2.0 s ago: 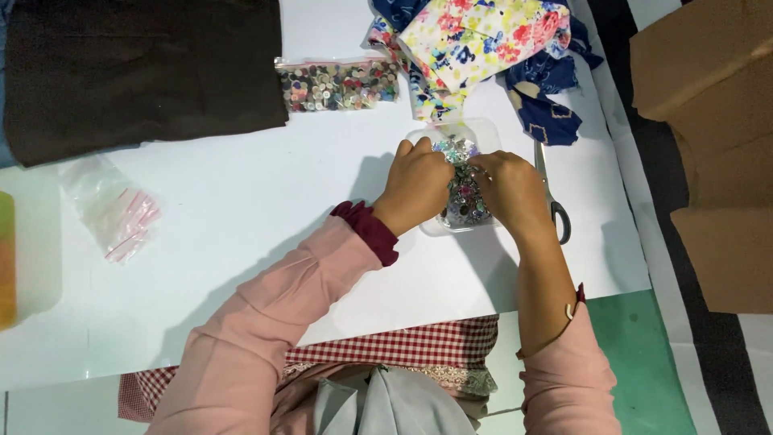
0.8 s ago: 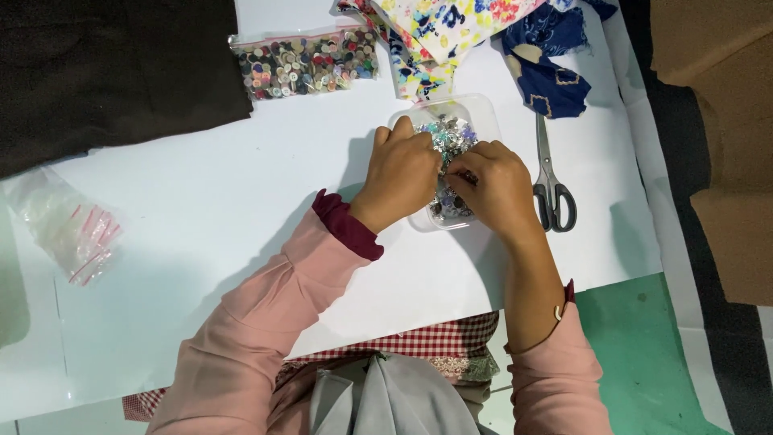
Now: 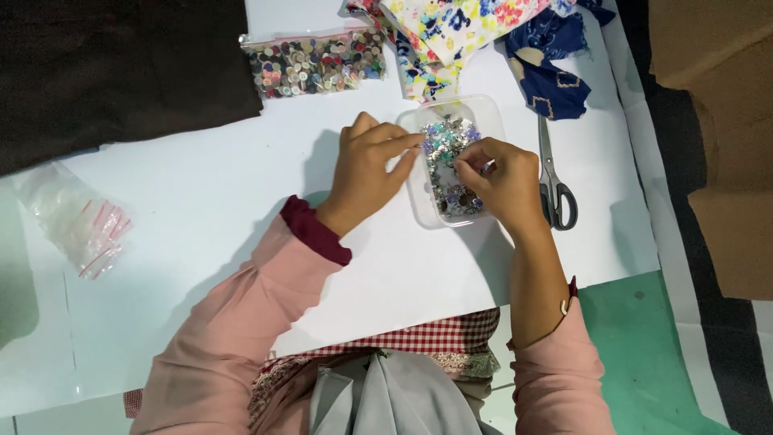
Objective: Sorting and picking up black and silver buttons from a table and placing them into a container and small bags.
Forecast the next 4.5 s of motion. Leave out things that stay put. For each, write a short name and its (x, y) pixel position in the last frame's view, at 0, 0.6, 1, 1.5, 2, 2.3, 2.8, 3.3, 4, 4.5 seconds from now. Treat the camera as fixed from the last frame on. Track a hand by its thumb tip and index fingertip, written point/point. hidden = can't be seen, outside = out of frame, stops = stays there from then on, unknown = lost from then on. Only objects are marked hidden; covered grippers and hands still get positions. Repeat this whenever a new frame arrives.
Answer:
silver button: (422, 145) (328, 164) (327, 169) (327, 172) (327, 176) (327, 176) (327, 176) hidden hidden hidden
dark silver button: (457, 163) (337, 168) (337, 172) (336, 175) (336, 177) (336, 177) (336, 177) hidden hidden hidden
greenish silver button: hidden hidden hidden hidden hidden hidden (441, 163) (331, 180) (323, 181) (323, 181)
silver button: hidden hidden hidden hidden hidden hidden (460, 151) (355, 182) (332, 181) hidden
left hand: (414, 151)/(424, 141) (322, 173)/(326, 166) (322, 175)/(321, 172) (370, 177)/(373, 165) (432, 152)/(433, 164) (432, 147)/(435, 161) (432, 163)/(437, 163) (321, 186)/(323, 183) (310, 190)/(316, 187) (388, 194)/(392, 191)
right hand: (458, 164)/(460, 161) (348, 174)/(340, 169) (348, 174)/(338, 166) (476, 147)/(470, 142) (466, 159)/(463, 146) (466, 161)/(464, 149) (463, 153)/(466, 148) (365, 184)/(356, 179) (343, 184)/(335, 176) (464, 157)/(457, 149)

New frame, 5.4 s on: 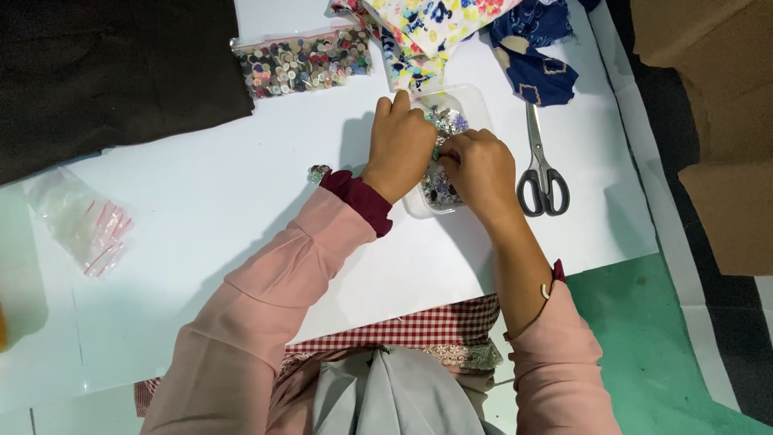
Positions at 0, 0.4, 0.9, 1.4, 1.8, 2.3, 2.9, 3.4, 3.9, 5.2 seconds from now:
silver button: hidden (437, 139) (437, 141) (389, 145) (306, 175) (312, 184) (316, 185) (316, 185) hidden hidden
silver button: hidden (446, 141) (451, 138) (434, 135) (328, 165) (316, 183) (320, 185) hidden hidden hidden
silver button: hidden hidden hidden hidden hidden hidden hidden hidden (430, 151) (314, 194)
silver button: hidden hidden hidden hidden hidden hidden hidden hidden (439, 153) (330, 188)
left hand: (413, 136)/(415, 151) (433, 140)/(431, 140) (431, 143)/(435, 139) (383, 153)/(387, 143) (296, 179)/(300, 172) (303, 191)/(304, 179) (407, 178)/(410, 166) (422, 146)/(426, 156) (426, 153)/(421, 152) (305, 198)/(303, 199)
right hand: (448, 161)/(445, 153) (451, 141)/(447, 139) (450, 144)/(457, 131) (438, 139)/(439, 125) (342, 167)/(331, 155) (335, 183)/(323, 170) (452, 153)/(442, 145) (449, 164)/(445, 155) (447, 159)/(443, 154) (338, 190)/(330, 186)

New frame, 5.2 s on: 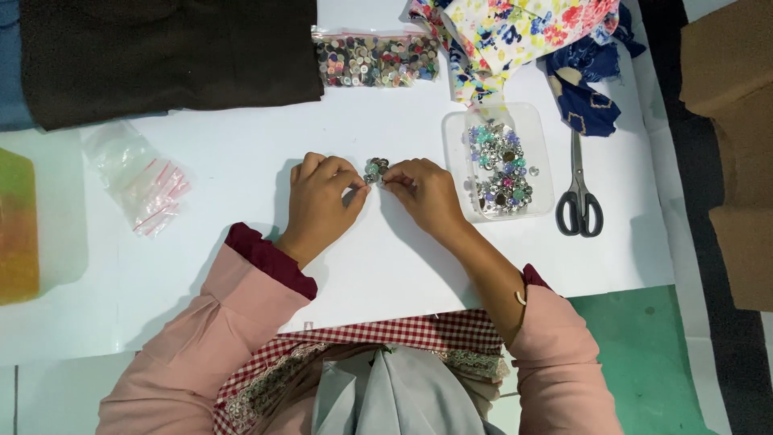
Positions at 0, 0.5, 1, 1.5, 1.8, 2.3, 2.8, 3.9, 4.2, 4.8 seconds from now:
small clear zip bag: hidden hidden hidden hidden hidden (153, 195) (151, 204) (316, 144) (325, 150) (314, 149)
left hand: (362, 188)/(359, 189) (348, 186)/(345, 184) (217, 195)/(210, 187) (142, 240)/(115, 206) (128, 226)/(126, 214) (116, 216)/(117, 218) (152, 201)/(144, 205) (326, 143)/(309, 140) (344, 157)/(325, 118) (338, 154)/(316, 123)
right hand: (392, 185)/(387, 180) (379, 183)/(379, 178) (288, 213)/(283, 209) (167, 209)/(147, 203) (160, 212)/(153, 206) (161, 213)/(152, 205) (174, 199)/(160, 194) (322, 140)/(313, 128) (334, 146)/(322, 138) (382, 137)/(372, 133)

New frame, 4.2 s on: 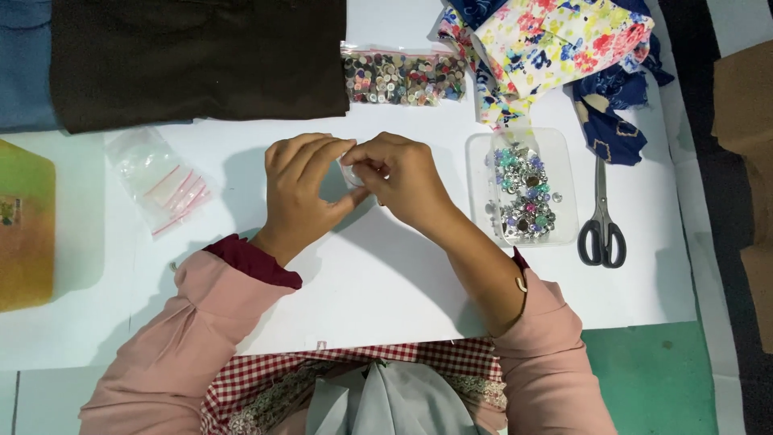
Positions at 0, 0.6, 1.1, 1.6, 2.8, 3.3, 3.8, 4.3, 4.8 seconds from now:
right hand: (359, 168)/(347, 161) (406, 160)/(396, 155) (408, 175)/(397, 177) (404, 159)/(394, 153) (404, 160)/(393, 149) (401, 199)/(394, 191) (400, 186)/(399, 183) (377, 169)/(371, 163) (374, 165)/(368, 156)

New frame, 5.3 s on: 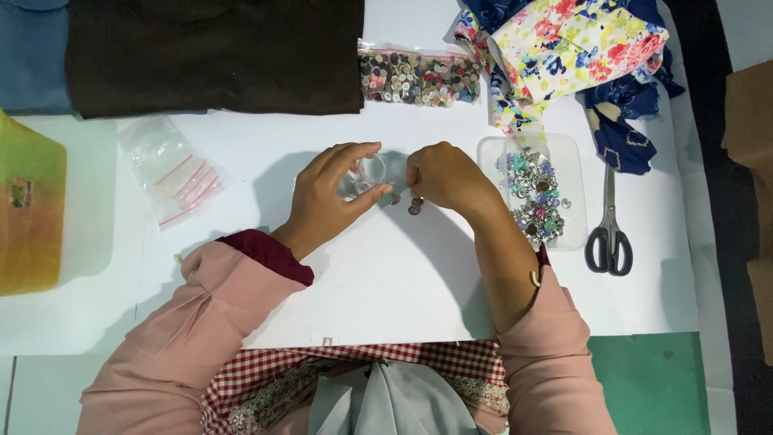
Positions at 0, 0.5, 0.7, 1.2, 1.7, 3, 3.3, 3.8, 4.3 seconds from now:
small clear zip bag: (364, 175) (366, 175) (365, 176) (369, 170) (368, 172) (369, 171) (367, 172) (359, 162) (344, 187)
silver button: (394, 198) (394, 196) (390, 186) (375, 153) hidden hidden hidden hidden hidden
silver button: (414, 210) (414, 210) (414, 210) (414, 210) (414, 210) (377, 151) hidden hidden hidden
left hand: (384, 186)/(376, 149) (383, 185)/(376, 148) (386, 184)/(377, 146) (386, 184)/(372, 149) (384, 182)/(371, 151) (386, 182)/(372, 151) (385, 182)/(369, 152) (371, 177)/(364, 135) (357, 199)/(352, 182)
right hand: (419, 190)/(413, 187) (398, 198)/(389, 187) (401, 198)/(390, 194) (385, 157)/(383, 147) (380, 165)/(375, 155) (383, 155)/(380, 146) (377, 162)/(371, 154) (372, 166)/(371, 157) (355, 165)/(353, 147)

